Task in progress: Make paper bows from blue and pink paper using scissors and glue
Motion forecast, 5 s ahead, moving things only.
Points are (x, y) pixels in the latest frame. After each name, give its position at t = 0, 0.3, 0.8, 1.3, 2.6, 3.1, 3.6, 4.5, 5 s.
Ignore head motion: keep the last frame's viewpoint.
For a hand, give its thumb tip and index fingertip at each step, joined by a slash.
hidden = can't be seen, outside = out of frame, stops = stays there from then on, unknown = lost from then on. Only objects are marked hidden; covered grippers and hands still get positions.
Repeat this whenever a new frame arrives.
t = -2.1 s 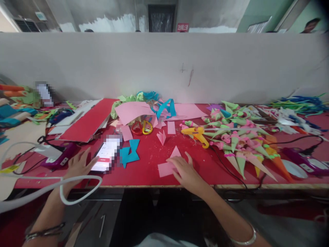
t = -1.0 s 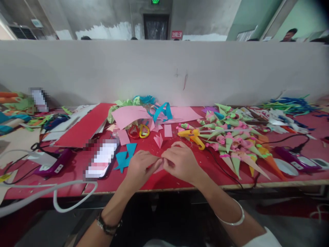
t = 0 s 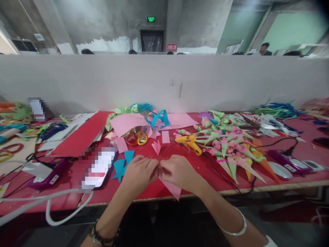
creased pink paper square: (172, 185) (171, 183) (176, 183) (172, 184) (157, 162) (157, 173) (158, 173) (152, 166) (155, 154)
pink rectangular paper strip: hidden hidden hidden hidden hidden (167, 172) (167, 172) (164, 164) (174, 156)
left hand: (156, 166)/(156, 170) (143, 161)/(144, 164) (162, 166)/(155, 177) (153, 163)/(143, 176) (148, 165)/(149, 165) (153, 154)/(154, 160) (156, 151)/(152, 162) (149, 149)/(149, 156) (136, 170)/(142, 152)
right hand: (162, 171)/(165, 173) (167, 169)/(168, 173) (168, 168)/(167, 172) (179, 169)/(180, 173) (164, 159)/(171, 169) (164, 158)/(171, 167) (165, 153)/(171, 164) (164, 159)/(165, 167) (176, 149)/(177, 158)

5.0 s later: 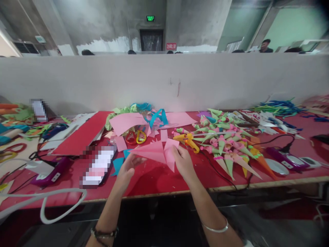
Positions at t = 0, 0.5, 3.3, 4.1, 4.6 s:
creased pink paper square: (152, 152) (145, 156) (144, 153) (157, 168) (161, 173)
pink rectangular paper strip: (170, 153) (164, 161) (157, 134) stops
left hand: (133, 167)/(140, 150) (152, 158)/(151, 167) (134, 199)/(137, 176) (148, 165)/(149, 167) (152, 173)/(153, 159)
right hand: (172, 146)/(173, 156) (161, 157)/(167, 166) (148, 148)/(144, 147) (169, 159)/(163, 160) (173, 174)/(162, 172)

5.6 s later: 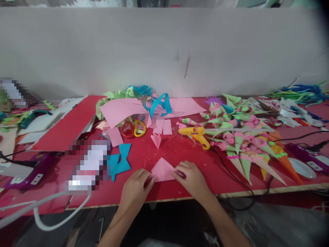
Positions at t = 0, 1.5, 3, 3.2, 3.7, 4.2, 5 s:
creased pink paper square: (163, 171) (160, 172) (163, 174) (162, 174) (163, 174) (159, 173) (156, 151)
left hand: (153, 176)/(152, 179) (147, 183)/(159, 172) (123, 194)/(147, 185) (124, 198)/(145, 184) (153, 199)/(147, 177) (158, 180)/(154, 160) (157, 154)/(150, 142)
right hand: (173, 170)/(178, 178) (168, 186)/(155, 182) (192, 194)/(184, 179) (190, 192)/(184, 180) (173, 179)/(175, 167) (169, 174)/(161, 166) (167, 171)/(157, 168)

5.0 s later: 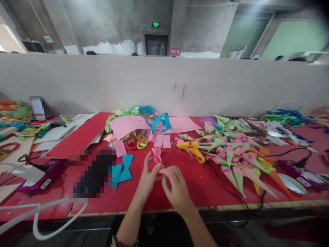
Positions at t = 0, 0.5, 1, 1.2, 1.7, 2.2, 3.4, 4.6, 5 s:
creased pink paper square: (157, 159) (158, 156) (150, 150) (157, 145) (155, 144) (159, 146) (160, 155) (158, 156) (162, 148)
left hand: (158, 163)/(152, 153) (156, 154)/(154, 142) unknown
right hand: (166, 177)/(158, 174) (167, 151)/(161, 142) (165, 155)/(158, 152) (165, 150)/(164, 155) (166, 149)/(167, 143) (162, 151)/(161, 153) (159, 159)/(159, 159) (161, 152)/(161, 157) (167, 147)/(167, 152)

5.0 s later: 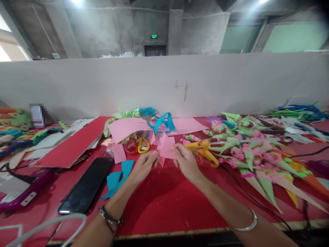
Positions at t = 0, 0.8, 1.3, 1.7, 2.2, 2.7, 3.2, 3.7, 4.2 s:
creased pink paper square: (166, 149) (165, 160) (164, 161) (165, 162) (159, 151) (159, 151) (160, 153) (158, 152) (163, 163)
left hand: (158, 151)/(157, 165) (161, 154)/(157, 163) (163, 157)/(158, 166) (164, 158)/(160, 166) (158, 150)/(155, 160) (156, 148)/(153, 161) (157, 151)/(153, 162) (153, 150)/(151, 161) (157, 154)/(154, 164)
right hand: (172, 147)/(173, 155) (167, 151)/(168, 165) (166, 155)/(171, 165) (166, 156)/(170, 165) (167, 162)/(161, 154) (163, 162)/(161, 154) (161, 163)/(159, 153) (162, 162)/(159, 153) (160, 171)/(159, 162)

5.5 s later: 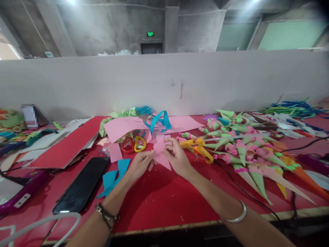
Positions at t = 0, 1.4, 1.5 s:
right hand: (163, 150)/(164, 143) (159, 153)/(163, 158) (160, 153)/(164, 157)

